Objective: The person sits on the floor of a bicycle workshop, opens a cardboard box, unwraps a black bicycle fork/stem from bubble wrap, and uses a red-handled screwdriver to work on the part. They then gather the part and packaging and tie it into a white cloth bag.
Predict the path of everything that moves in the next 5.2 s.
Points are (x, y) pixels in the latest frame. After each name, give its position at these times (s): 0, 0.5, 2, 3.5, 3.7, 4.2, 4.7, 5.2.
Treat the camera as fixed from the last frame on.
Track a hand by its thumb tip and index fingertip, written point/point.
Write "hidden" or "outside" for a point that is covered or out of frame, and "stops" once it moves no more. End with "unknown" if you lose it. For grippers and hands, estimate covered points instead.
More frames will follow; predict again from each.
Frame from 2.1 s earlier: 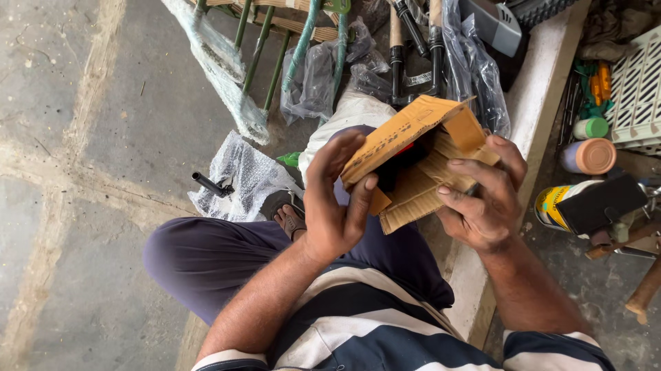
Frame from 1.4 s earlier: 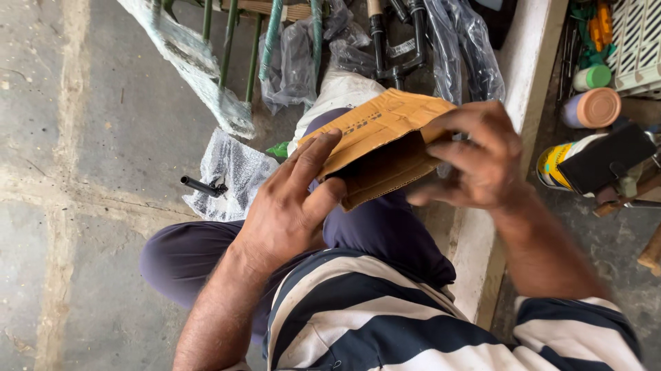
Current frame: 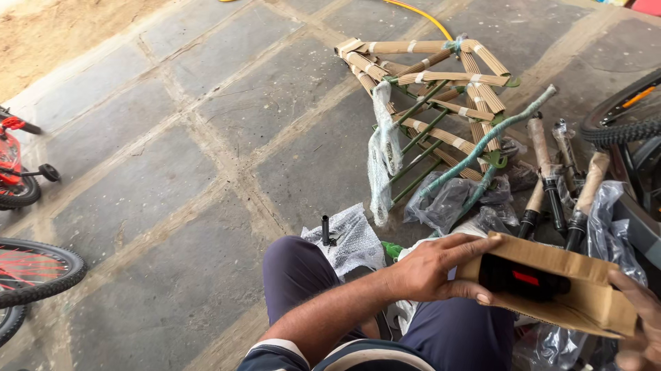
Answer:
brown cardboard box: (547, 283) (547, 284) outside (638, 360) (618, 337) (611, 314) stops
left hand: (483, 305)/(497, 236) (482, 312)/(496, 237) (426, 251)/(428, 240) (401, 268)/(390, 261) (403, 268)/(392, 261) stops
right hand: (613, 334)/(615, 280) (592, 341)/(605, 277) outside outside (652, 363)/(647, 359) (522, 350)/(534, 346) (548, 353)/(556, 352) (528, 357)/(529, 350)

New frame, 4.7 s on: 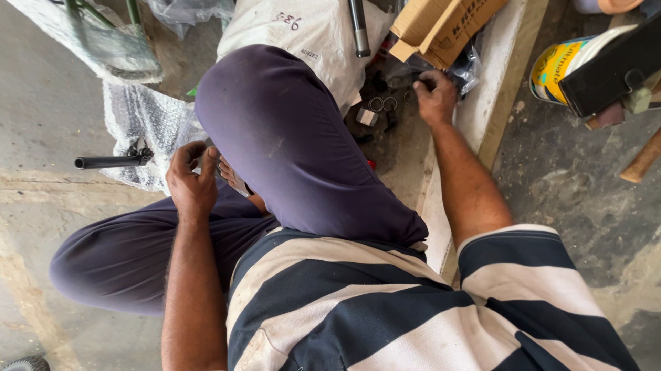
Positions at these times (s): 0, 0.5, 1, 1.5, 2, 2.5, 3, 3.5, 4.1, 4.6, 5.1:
small black clamp bracket: hidden hidden hidden hidden hidden (383, 49) (165, 173) (167, 170) (183, 170) (180, 176) (170, 180)
left hand: (216, 143)/(203, 143) (219, 143)/(206, 143) (217, 143)/(204, 142) (214, 143)/(202, 139) (211, 146)/(199, 139) (193, 172)/(182, 137) (145, 192)/(151, 164) (161, 181)/(168, 153) (182, 179)/(187, 156) (182, 186)/(186, 165) (184, 191)/(171, 171)
right hand: (407, 71)/(413, 62) (394, 91)/(392, 82) (394, 94)/(399, 84) (377, 112)/(393, 114) (369, 116)/(379, 113) (385, 52)/(393, 45) (179, 154)/(189, 147) (197, 169)/(182, 159) (193, 179)/(190, 169) (182, 190)/(185, 178) (178, 198)/(180, 197)

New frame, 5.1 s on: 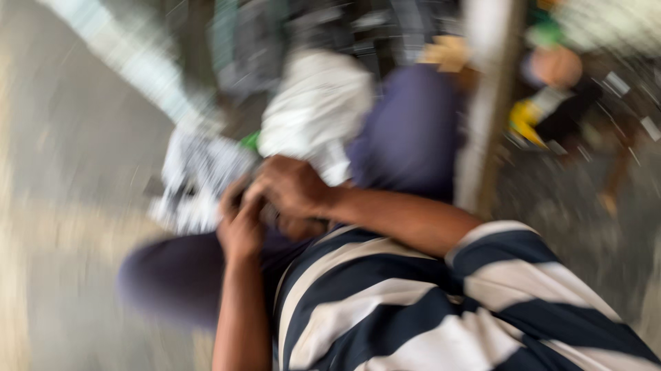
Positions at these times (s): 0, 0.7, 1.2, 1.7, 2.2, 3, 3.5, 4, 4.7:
small black clamp bracket: (260, 171) (251, 172) (248, 161) (251, 167) (259, 156) (300, 129) (284, 127) (224, 131) (206, 151)
left hand: (257, 193)/(246, 178) (237, 170)/(239, 160) (238, 165)/(244, 157) (232, 170)/(232, 162) (251, 160)/(255, 142) (305, 133)/(305, 122) (286, 128)/(290, 123) (230, 123)/(224, 112) (192, 149)/(194, 140)
right hand: (262, 187)/(264, 186) (252, 168)/(261, 155) (252, 168)/(261, 153) (258, 168)/(260, 150) (394, 151)/(408, 126) (581, 35)/(592, 37) unknown

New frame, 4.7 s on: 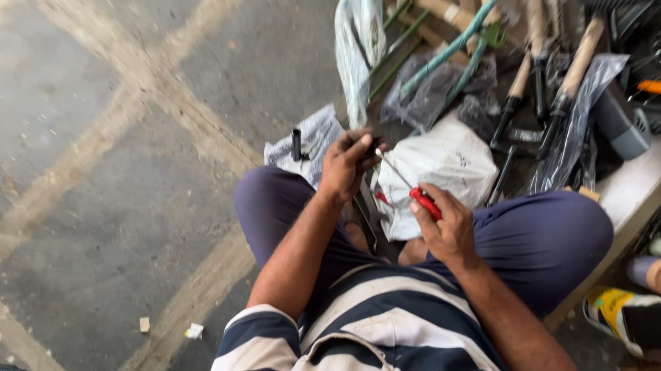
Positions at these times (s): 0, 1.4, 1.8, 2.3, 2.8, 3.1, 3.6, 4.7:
small black clamp bracket: (372, 146) (381, 155) (380, 158) (379, 160) (379, 165) (380, 170) (363, 164) hidden
red-handled screwdriver: (411, 189) (417, 192) (413, 191) (415, 200) (416, 210) (416, 215) (453, 238) hidden
left hand: (366, 139)/(369, 134) (380, 144)/(382, 145) (378, 149)/(381, 150) (379, 153)/(382, 154) (376, 161)/(379, 161) (376, 165)/(379, 164) (366, 151)/(366, 151) (369, 206)/(360, 188)
right hand: (414, 205)/(423, 186) (427, 206)/(433, 190) (422, 209)/(427, 199) (417, 209)/(415, 203) (422, 224)/(429, 209) (426, 220)/(432, 208) (452, 245)/(450, 226) (459, 265)/(466, 252)

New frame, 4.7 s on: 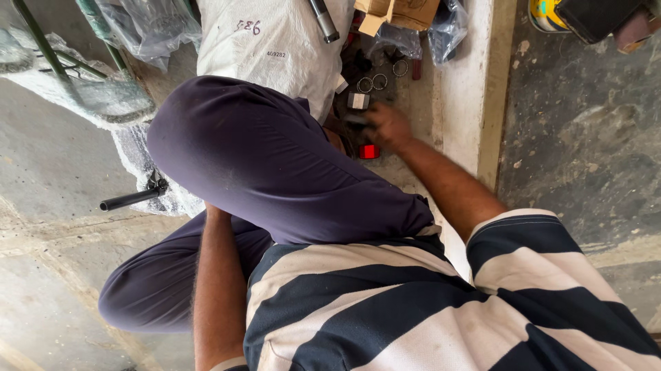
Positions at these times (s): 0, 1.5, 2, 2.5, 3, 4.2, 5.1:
small black clamp bracket: hidden (183, 193) (192, 145) (194, 175) (205, 192) (208, 180) (154, 216)
red-handled screwdriver: hidden hidden hidden (239, 187) (251, 189) (269, 182) (216, 236)
left hand: (241, 159)/(222, 150) (188, 203)/(184, 184) (188, 156)/(196, 135) (190, 191)/(194, 169) (203, 203)/(207, 180) (204, 195)/(206, 178) (149, 229)/(148, 211)
right hand: (359, 124)/(353, 105) (390, 84)/(399, 84) (365, 47)/(373, 40) (214, 211)/(202, 204) (221, 202)/(212, 197) (219, 160)/(228, 169) (233, 243)/(205, 230)

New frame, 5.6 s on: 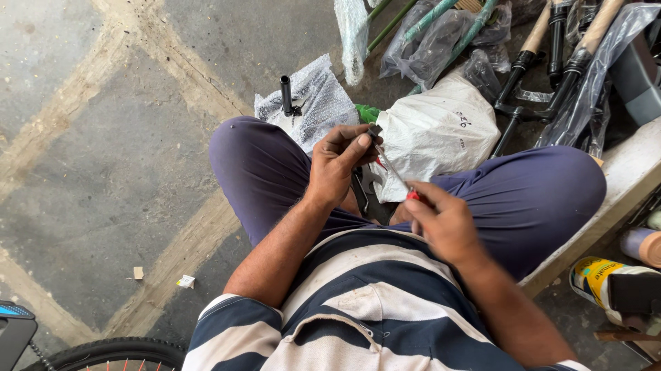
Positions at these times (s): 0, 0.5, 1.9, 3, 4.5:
small black clamp bracket: (373, 134) (362, 132) (376, 122) (294, 69) hidden
red-handled screwdriver: (406, 187) (403, 184) (412, 200) (455, 119) (285, 71)
bubble wrap sheet: (308, 101) (308, 101) (308, 101) (308, 101) (290, 173)
black bicycle stem tube: (287, 97) (287, 97) (287, 97) (287, 97) (245, 107)
left hand: (362, 138)/(368, 131) (354, 132)/(360, 124) (367, 118)/(374, 109) (296, 73)/(292, 58) (252, 111)/(216, 90)
right hand: (408, 205)/(404, 183) (407, 203)/(405, 180) (419, 221)/(412, 202) (444, 133)/(450, 119) (244, 112)/(226, 74)

